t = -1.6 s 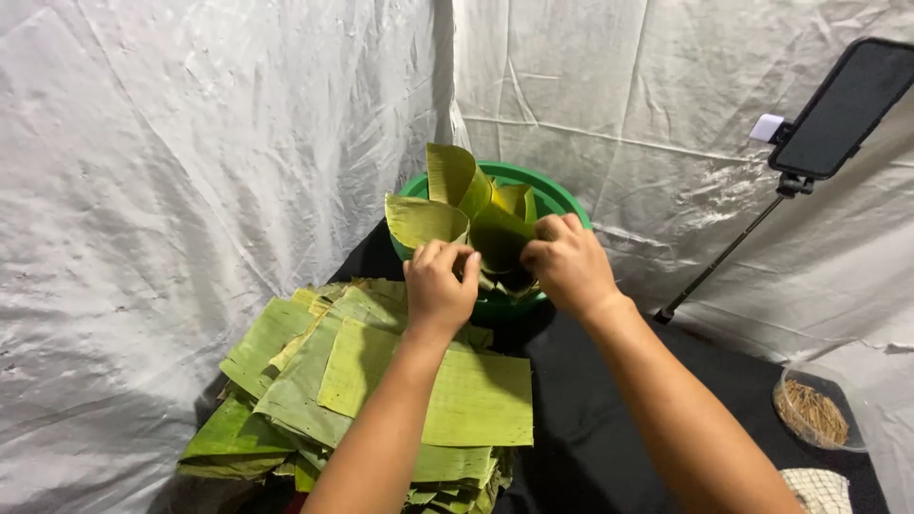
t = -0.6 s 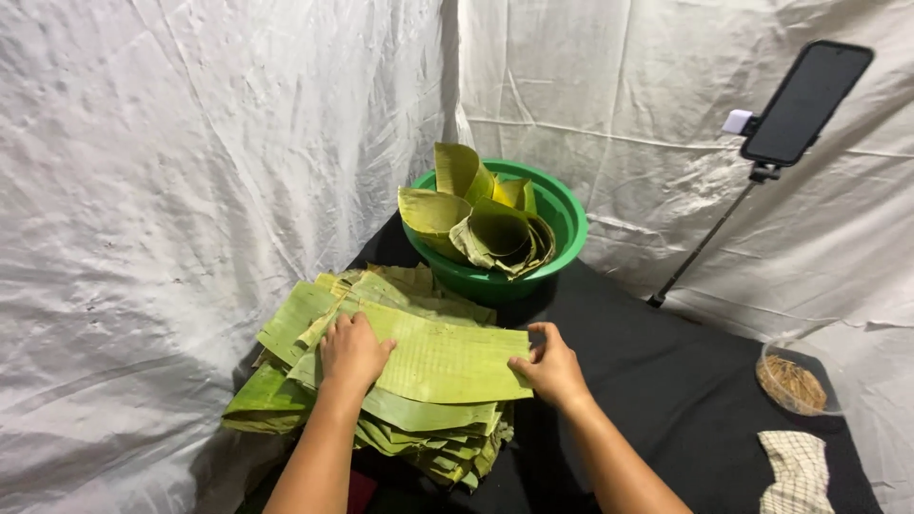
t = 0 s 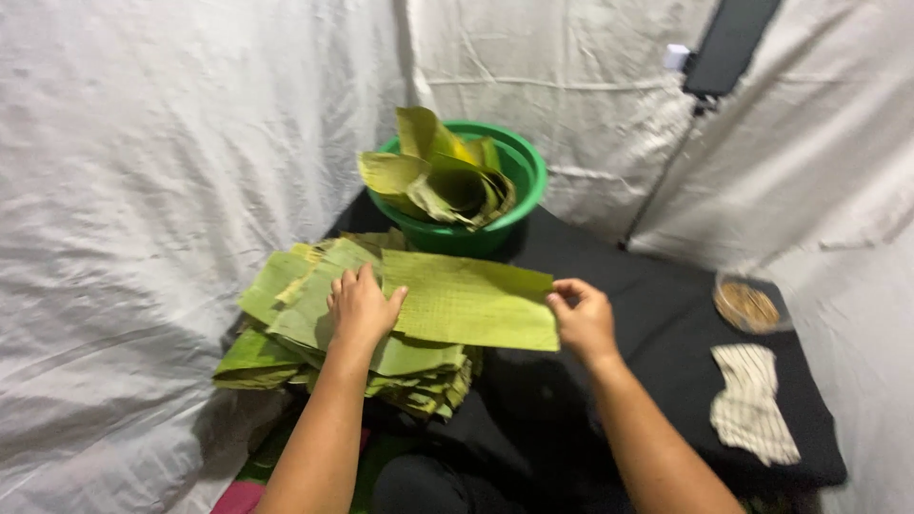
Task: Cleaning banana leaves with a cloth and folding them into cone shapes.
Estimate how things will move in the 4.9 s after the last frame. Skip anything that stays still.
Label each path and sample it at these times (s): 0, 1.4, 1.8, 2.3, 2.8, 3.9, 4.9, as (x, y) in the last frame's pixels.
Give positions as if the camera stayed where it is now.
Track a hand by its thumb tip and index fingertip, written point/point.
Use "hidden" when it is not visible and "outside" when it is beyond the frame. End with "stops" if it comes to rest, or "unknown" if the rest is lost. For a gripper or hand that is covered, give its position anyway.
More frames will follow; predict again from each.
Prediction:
rectangular banana leaf strip: (468, 301) (648, 353) (634, 349) stops
white checked cloth: (751, 403) (791, 401) (630, 328) (584, 338) (678, 326) (672, 324) (693, 347)
left hand: (403, 291)/(366, 270) (569, 336)/(572, 321) (557, 342)/(554, 322) (547, 342)/(550, 333) stops
right hand: (550, 302)/(550, 290) (800, 408)/(807, 408) (646, 343)/(645, 305) (571, 338)/(573, 320) (678, 318)/(682, 299) (674, 320)/(676, 304) (697, 337)/(697, 322)

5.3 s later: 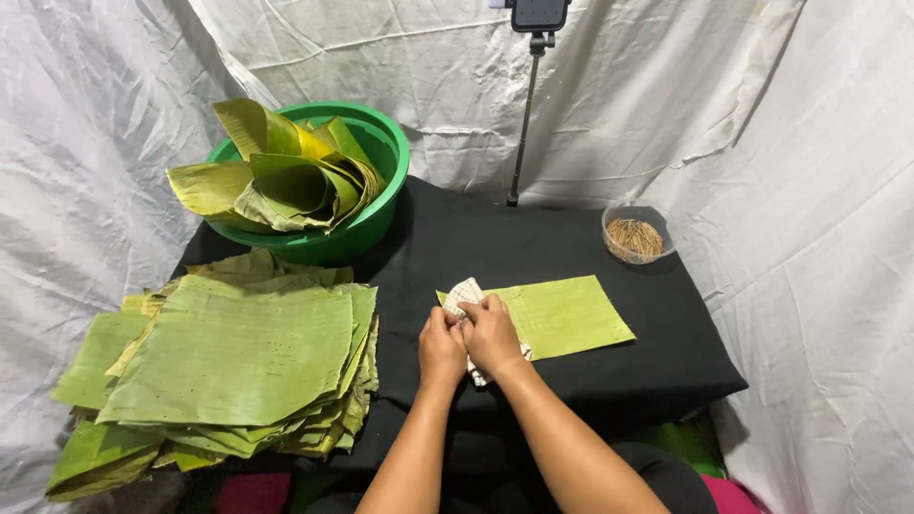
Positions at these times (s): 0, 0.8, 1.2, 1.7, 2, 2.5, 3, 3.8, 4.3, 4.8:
white checked cloth: (471, 321) (546, 287) (504, 312) (594, 274) (475, 320) (585, 299) (476, 312) (593, 283) (513, 312) (635, 288)
right hand: (464, 324)/(458, 309) (544, 279)/(541, 262) (492, 317)/(488, 300) (589, 281)/(583, 260) (464, 322)/(456, 306) (576, 297)/(570, 283) (474, 314)/(464, 301) (595, 281)/(591, 264) (509, 314)/(503, 299) (645, 280)/(644, 263)

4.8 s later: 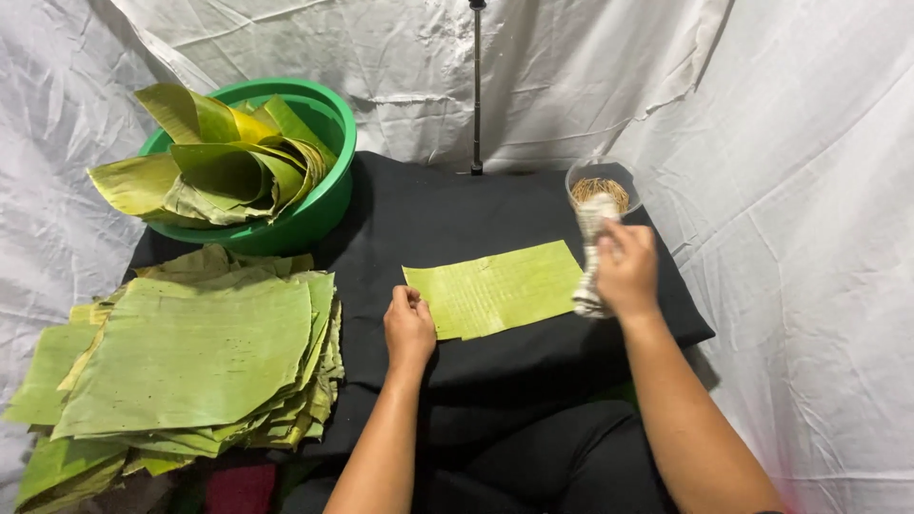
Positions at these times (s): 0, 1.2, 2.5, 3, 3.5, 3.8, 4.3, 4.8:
white checked cloth: (594, 253) (510, 273) (456, 290) (473, 261) (501, 282) (401, 300) (544, 283) (406, 293)
left hand: (422, 306)/(418, 299) (518, 283)/(522, 258) (482, 311)/(460, 274) (468, 283)/(477, 243) (502, 286)/(510, 269) (395, 305)/(404, 284) (547, 285)/(555, 268) (404, 302)/(409, 278)
right hand: (603, 243)/(601, 226) (580, 274)/(564, 263) (580, 278)/(562, 261) (571, 274)/(565, 261) stops

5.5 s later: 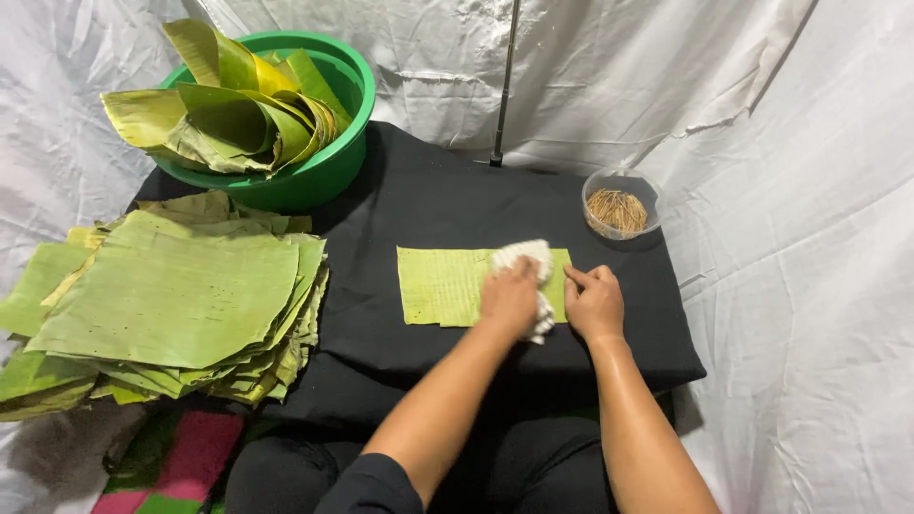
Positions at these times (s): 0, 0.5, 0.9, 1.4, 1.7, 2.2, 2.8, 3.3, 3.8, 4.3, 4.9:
rectangular banana leaf strip: (480, 287) (480, 287) (480, 287) (480, 287) (484, 291) (499, 246) (498, 300) stops
white checked cloth: (527, 284) (418, 262) (537, 290) (389, 284) (386, 284) (367, 273) (379, 285) (508, 273) (535, 295) (398, 282) (543, 307)
left hand: (529, 284)/(532, 266) (400, 253)/(413, 237) (538, 289)/(549, 273) (378, 295)/(391, 266) (376, 295)/(389, 267) (349, 263)/(349, 239) (370, 279)/(375, 255) (497, 282)/(513, 254) (536, 300)/(545, 280) (383, 281)/(394, 256) (565, 313)/(555, 289)
right hand: (569, 284)/(567, 271) (566, 283)/(564, 269) (568, 284)/(566, 270) (566, 280)/(576, 255) (567, 280)/(568, 260) (596, 243)/(605, 249) (566, 308)/(571, 285) (575, 305)/(573, 287) (575, 305)/(578, 283) stops

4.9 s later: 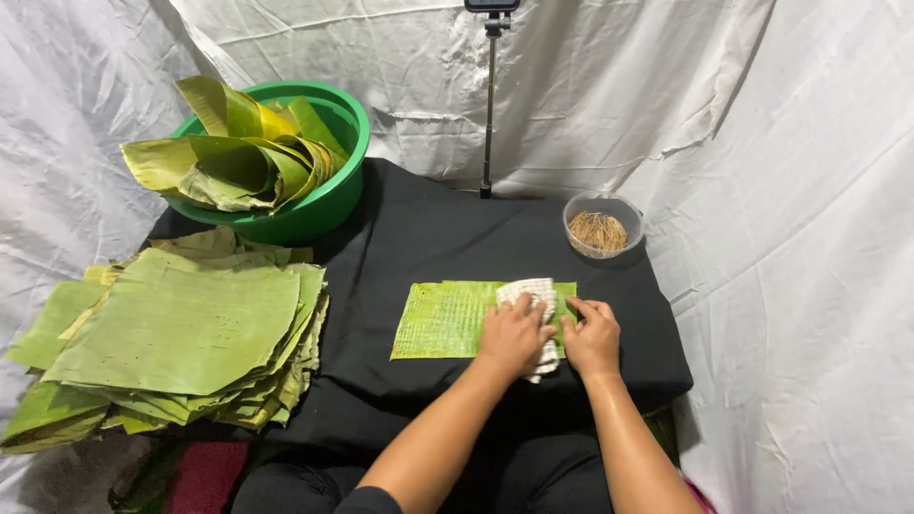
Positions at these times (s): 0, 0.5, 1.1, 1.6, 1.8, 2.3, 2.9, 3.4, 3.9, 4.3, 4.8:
white checked cloth: (533, 323) (401, 295) (503, 318) (424, 293) (532, 323) (405, 309) (538, 325) (403, 316) (524, 333) (404, 320) (540, 325)
left hand: (553, 327)/(543, 305) (400, 286)/(399, 273) (508, 316)/(511, 306) (419, 292)/(419, 281) (532, 313)/(536, 307) (412, 301)/(413, 292) (544, 320)/(548, 317) (409, 307)/(411, 299) (534, 324)/(539, 314) (407, 315)/(412, 300) (532, 314)/(548, 304)

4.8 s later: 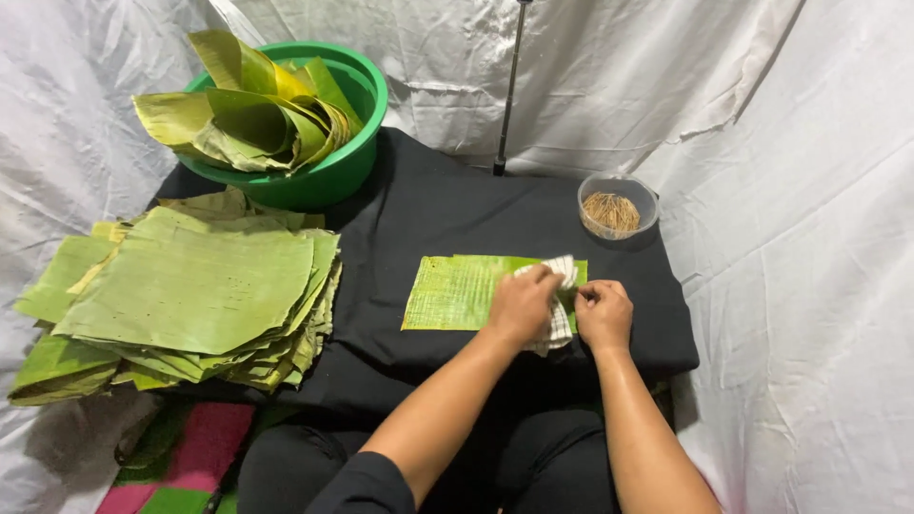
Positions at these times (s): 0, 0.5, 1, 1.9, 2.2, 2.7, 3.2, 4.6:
white checked cloth: (554, 301) (430, 294) (478, 299) (575, 279) (436, 284) (564, 286) (438, 287) (568, 284)
left hand: (548, 289)/(564, 280) (430, 285)/(433, 275) (421, 286)/(412, 270) (421, 295)/(403, 277) (416, 297)/(406, 276) (412, 293)/(414, 288) stops
right hand: (580, 299)/(581, 293) (574, 301)/(577, 295) (560, 279)/(566, 263) (580, 262)/(578, 249) (431, 283)/(421, 267) (559, 297)/(550, 264) (430, 288)/(415, 268) (552, 280)/(551, 260)

